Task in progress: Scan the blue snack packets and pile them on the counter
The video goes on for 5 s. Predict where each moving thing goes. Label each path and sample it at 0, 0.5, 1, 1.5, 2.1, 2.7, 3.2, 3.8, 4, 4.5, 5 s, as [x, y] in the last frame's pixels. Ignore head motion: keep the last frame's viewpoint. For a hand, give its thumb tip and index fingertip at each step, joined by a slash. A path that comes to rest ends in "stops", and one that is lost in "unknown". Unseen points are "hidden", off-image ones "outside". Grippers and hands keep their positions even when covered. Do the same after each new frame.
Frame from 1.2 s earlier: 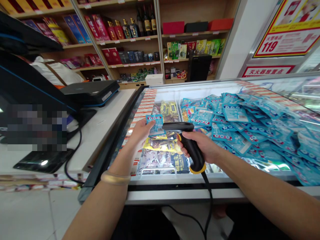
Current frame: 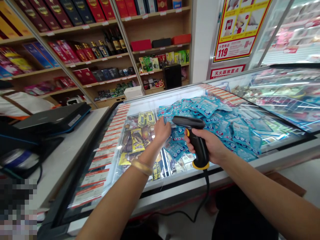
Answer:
black and yellow barcode scanner: [197, 140] [177, 140] [161, 148] [164, 143] [165, 143] [192, 134] [198, 137] [162, 137] [163, 141] [164, 143] [145, 146]
blue snack packet: hidden hidden hidden hidden hidden hidden [165, 125] [131, 129] [131, 131] [132, 131] [103, 138]
right hand: [190, 130]/[189, 135] [167, 131]/[168, 136] [152, 140]/[153, 145] [156, 135]/[155, 139] [157, 134]/[155, 139] [186, 126]/[183, 129] [193, 128]/[189, 131] [154, 130]/[156, 134] [154, 135]/[155, 139] [155, 136]/[157, 141] [136, 139]/[136, 144]

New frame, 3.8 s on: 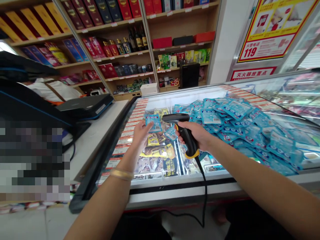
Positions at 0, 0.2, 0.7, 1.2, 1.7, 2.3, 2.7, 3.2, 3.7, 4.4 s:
black and yellow barcode scanner: [185, 133] [185, 138] [185, 140] [167, 140] [155, 151] [194, 127] [197, 134] [196, 139] [195, 140] [190, 140]
blue snack packet: [153, 122] [153, 124] [154, 124] [125, 127] [124, 135] stops
blue snack packet: hidden hidden hidden hidden hidden [173, 133] [177, 130] [163, 122] [162, 121] [152, 120]
left hand: [156, 122]/[152, 123] [155, 124]/[150, 124] [156, 124]/[151, 123] [125, 125]/[122, 124] [123, 138]/[121, 135] [158, 121]/[158, 118] [178, 135]/[171, 130] [162, 119]/[156, 123] [161, 119]/[156, 123] [150, 118]/[146, 117]
right hand: [177, 125]/[178, 129] [176, 130]/[177, 135] [177, 132]/[178, 137] [158, 131]/[159, 136] [146, 142]/[147, 148] [186, 119]/[184, 123] [189, 124]/[187, 129] [187, 129]/[186, 135] [186, 131]/[186, 136] [181, 130]/[181, 136]

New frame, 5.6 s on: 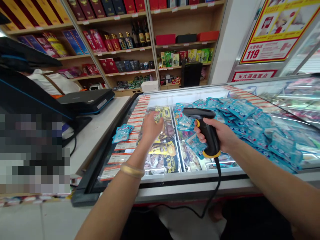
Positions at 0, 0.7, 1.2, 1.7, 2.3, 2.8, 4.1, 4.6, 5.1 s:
black and yellow barcode scanner: [206, 130] [213, 134] [212, 137] [208, 137] [163, 145] [188, 135] [216, 136] [211, 138] [166, 143]
blue snack packet: [185, 123] [183, 121] [180, 112] [169, 112] [122, 131] [118, 132] [118, 132] [118, 132] hidden
blue snack packet: hidden hidden hidden hidden hidden hidden [181, 113] [170, 111] [117, 133]
left hand: [161, 118]/[159, 114] [179, 123]/[174, 121] [176, 114]/[172, 116] [165, 114]/[162, 115] [120, 135]/[115, 131] [142, 123]/[140, 118] [177, 115]/[176, 117] [165, 113]/[166, 114] [115, 133]/[114, 134]
right hand: [199, 120]/[196, 125] [206, 124]/[202, 129] [206, 126]/[201, 131] [201, 127]/[197, 132] [154, 136]/[155, 141] [180, 125]/[178, 130] [209, 126]/[204, 131] [203, 128]/[199, 132] [157, 134]/[159, 139]

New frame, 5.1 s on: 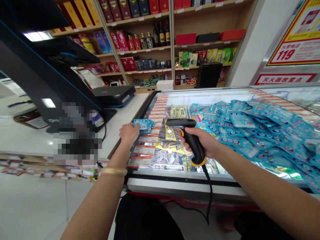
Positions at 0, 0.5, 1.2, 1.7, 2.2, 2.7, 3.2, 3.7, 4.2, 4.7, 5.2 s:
black and yellow barcode scanner: [190, 139] [195, 139] [261, 145] [259, 145] [239, 138] [233, 136] [231, 136] [195, 138] [196, 140] [265, 144] outside
blue snack packet: [142, 125] [146, 123] [146, 123] [146, 123] [146, 123] [146, 123] [146, 123] [135, 123] [131, 122] stops
blue snack packet: hidden hidden hidden [196, 127] [194, 117] [196, 120] [197, 120] [151, 124] [155, 127] stops
left hand: [137, 125]/[135, 126] [140, 118]/[136, 115] [221, 147]/[207, 135] [200, 129]/[191, 123] [197, 122]/[190, 119] [196, 119]/[191, 117] [191, 119]/[188, 118] [154, 128]/[154, 122] [154, 127]/[156, 123] [209, 119]/[210, 120] [278, 119]/[270, 104]
right hand: [183, 130]/[183, 135] [188, 129]/[185, 134] [255, 133]/[245, 137] [253, 133]/[242, 137] [233, 128]/[225, 132] [227, 126]/[222, 132] [225, 125]/[220, 130] [187, 128]/[186, 133] [189, 129]/[188, 135] [259, 131]/[248, 135] outside/[319, 134]

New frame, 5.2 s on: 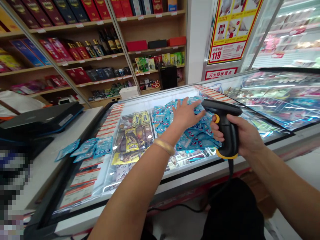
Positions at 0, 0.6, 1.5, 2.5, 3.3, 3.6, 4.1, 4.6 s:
black and yellow barcode scanner: [226, 127] [191, 128] [179, 132] [132, 154] [176, 128] [176, 128] [174, 132] [173, 134]
blue snack packet: hidden [167, 121] [154, 121] [71, 153] [76, 150] stops
blue snack packet: hidden hidden hidden hidden [158, 127] [155, 124] [151, 124] [151, 123]
left hand: [202, 112]/[198, 101] [172, 125]/[167, 115] [157, 125]/[153, 120] [83, 152]/[77, 150] [162, 127]/[151, 127] [159, 129]/[146, 122] [150, 126]/[150, 124] [151, 127]/[150, 126]
right hand: [222, 115]/[215, 121] [186, 118]/[183, 123] [172, 123]/[171, 128] [122, 146]/[125, 150] [171, 118]/[169, 123] [170, 120]/[167, 124] [168, 123]/[166, 129] [166, 125]/[165, 131]

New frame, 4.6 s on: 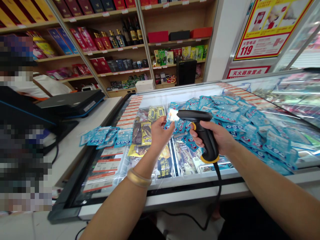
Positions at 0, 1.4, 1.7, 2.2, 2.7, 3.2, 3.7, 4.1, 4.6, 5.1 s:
black and yellow barcode scanner: [205, 134] [176, 131] [207, 125] [206, 127] [202, 137] [202, 138] [185, 138] [156, 148] [181, 132] [215, 129]
blue snack packet: [173, 118] [118, 135] [118, 135] [118, 135] [118, 135] [118, 135] hidden hidden hidden hidden
blue snack packet: hidden hidden [178, 123] [171, 126] [163, 122] [162, 122] [132, 122] [120, 136] [114, 137] [114, 137]
left hand: [174, 122]/[173, 121] [140, 125]/[139, 119] [179, 130]/[177, 116] [173, 129]/[166, 123] [163, 119]/[164, 117] [162, 120]/[163, 117] [129, 119]/[127, 112] [119, 134]/[116, 130] [143, 121]/[142, 116] [191, 126]/[178, 121]
right hand: [197, 123]/[193, 129] [169, 121]/[167, 126] [201, 114]/[196, 119] [202, 117]/[196, 122] [192, 127]/[190, 133] [192, 128]/[191, 135] [176, 129]/[174, 134] [146, 138]/[147, 145] [174, 121]/[171, 127] [210, 117]/[204, 122]

